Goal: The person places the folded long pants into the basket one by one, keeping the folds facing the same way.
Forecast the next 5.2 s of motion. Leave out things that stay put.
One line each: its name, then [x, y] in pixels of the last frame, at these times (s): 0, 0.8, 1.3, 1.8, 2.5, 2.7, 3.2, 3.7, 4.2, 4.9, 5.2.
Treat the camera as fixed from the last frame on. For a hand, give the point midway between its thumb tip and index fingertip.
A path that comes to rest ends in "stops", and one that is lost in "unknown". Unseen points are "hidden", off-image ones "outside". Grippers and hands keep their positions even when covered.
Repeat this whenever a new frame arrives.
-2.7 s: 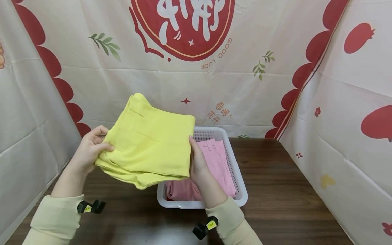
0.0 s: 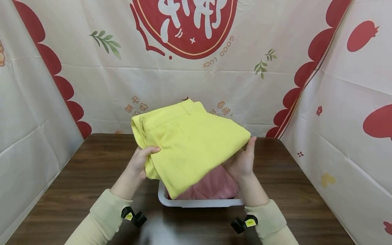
folded yellow pants: [187, 146] [197, 156] [200, 156] [202, 155] [204, 150] [204, 150] [204, 152] [202, 159] [202, 162] stops
left hand: [166, 145] [172, 147] [174, 145] [173, 145] [179, 143] [179, 143] [181, 146] [182, 150] [178, 147] [186, 156] [188, 165]
right hand: [246, 134] [239, 142] [237, 148] [242, 146] [244, 143] [242, 144] [237, 148] [235, 154] [236, 154] [234, 157] [230, 161]

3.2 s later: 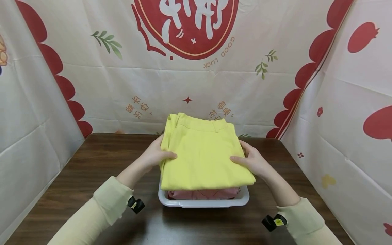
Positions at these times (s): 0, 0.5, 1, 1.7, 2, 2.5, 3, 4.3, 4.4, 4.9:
folded yellow pants: [205, 152] [203, 159] [203, 162] [203, 163] [203, 164] stops
left hand: [182, 146] [182, 150] [179, 148] [186, 156] [188, 165] [187, 167] [188, 168] [188, 153] [187, 151] [185, 150]
right hand: [238, 148] [236, 155] [236, 155] [234, 157] [231, 161] [229, 164] [229, 164] [227, 155] [225, 153] [225, 152]

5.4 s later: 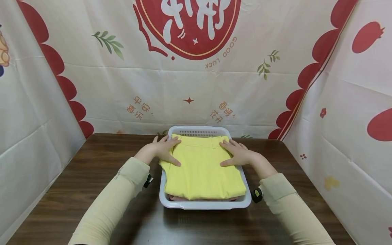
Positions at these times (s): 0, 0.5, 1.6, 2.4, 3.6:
left hand: [187, 152] [186, 149] [186, 178] stops

